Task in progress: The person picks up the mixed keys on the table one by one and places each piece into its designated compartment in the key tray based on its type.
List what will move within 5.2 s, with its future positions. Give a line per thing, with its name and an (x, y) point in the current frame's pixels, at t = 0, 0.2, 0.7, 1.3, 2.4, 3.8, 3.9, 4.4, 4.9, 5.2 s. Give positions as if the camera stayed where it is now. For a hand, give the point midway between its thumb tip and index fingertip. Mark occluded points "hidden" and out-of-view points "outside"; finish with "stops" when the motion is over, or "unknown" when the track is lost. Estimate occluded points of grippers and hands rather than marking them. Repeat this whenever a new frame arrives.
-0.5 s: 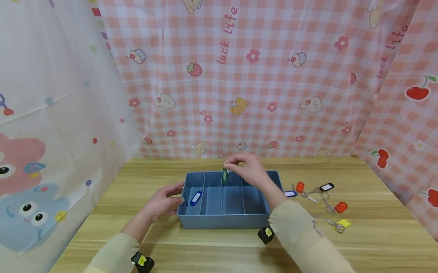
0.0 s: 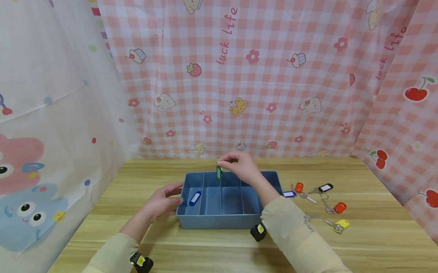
key with green tag: (219, 173) (218, 174) (215, 176) (213, 183) (214, 197) stops
right hand: (217, 162) (216, 162) (214, 166) (211, 172) (210, 172) (236, 172) (240, 173) (256, 172) (272, 174) (277, 175)

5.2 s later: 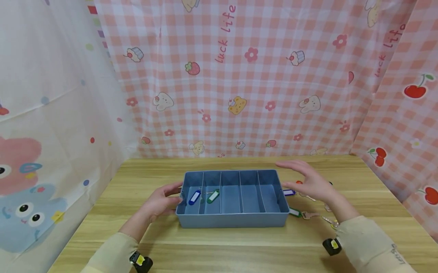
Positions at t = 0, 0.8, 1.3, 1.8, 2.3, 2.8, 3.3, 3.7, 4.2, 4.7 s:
right hand: (276, 174) (285, 181) (285, 186) (287, 189) (287, 189) (287, 191) (287, 191) (287, 191) (286, 185) (288, 181)

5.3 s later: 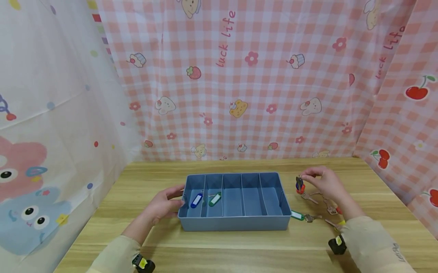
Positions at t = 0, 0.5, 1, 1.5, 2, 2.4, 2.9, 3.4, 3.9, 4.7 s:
key with blue tag: (299, 184) (296, 179) (286, 176) (272, 176) (259, 177) (248, 180) (237, 183) (225, 187) (211, 190) (198, 191)
right hand: (296, 175) (292, 169) (284, 166) (270, 167) (258, 167) (246, 169) (235, 173) (222, 177) (209, 179) (196, 180)

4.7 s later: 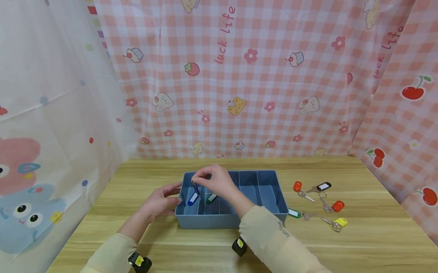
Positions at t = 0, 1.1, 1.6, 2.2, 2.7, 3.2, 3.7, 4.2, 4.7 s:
key with blue tag: (196, 189) (194, 192) (194, 200) stops
right hand: (193, 178) (192, 180) (190, 176) (190, 176) (195, 178) (204, 180) (219, 182) (239, 183) (256, 184)

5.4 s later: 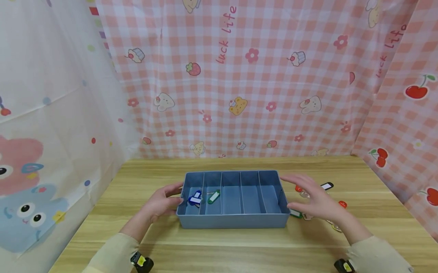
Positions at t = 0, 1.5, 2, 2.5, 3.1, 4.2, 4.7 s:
key with green tag: (296, 214) (296, 214) (296, 214) (296, 214) (297, 214) (304, 205) (306, 199)
right hand: (280, 189) (295, 204) (296, 208) (296, 210) (296, 211) (302, 195) (303, 188)

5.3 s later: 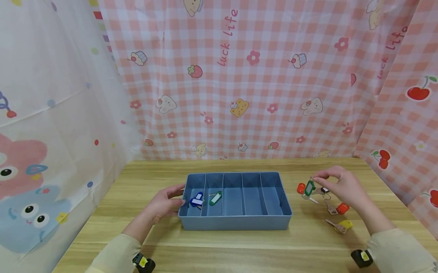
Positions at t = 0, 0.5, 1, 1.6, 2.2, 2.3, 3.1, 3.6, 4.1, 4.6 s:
key with green tag: (309, 188) (304, 183) (293, 182) (279, 180) (263, 182) (260, 183) (238, 188) (227, 189) (218, 191) (215, 194)
right hand: (307, 177) (302, 172) (291, 170) (276, 169) (260, 170) (257, 171) (234, 177) (224, 178) (216, 179) (212, 182)

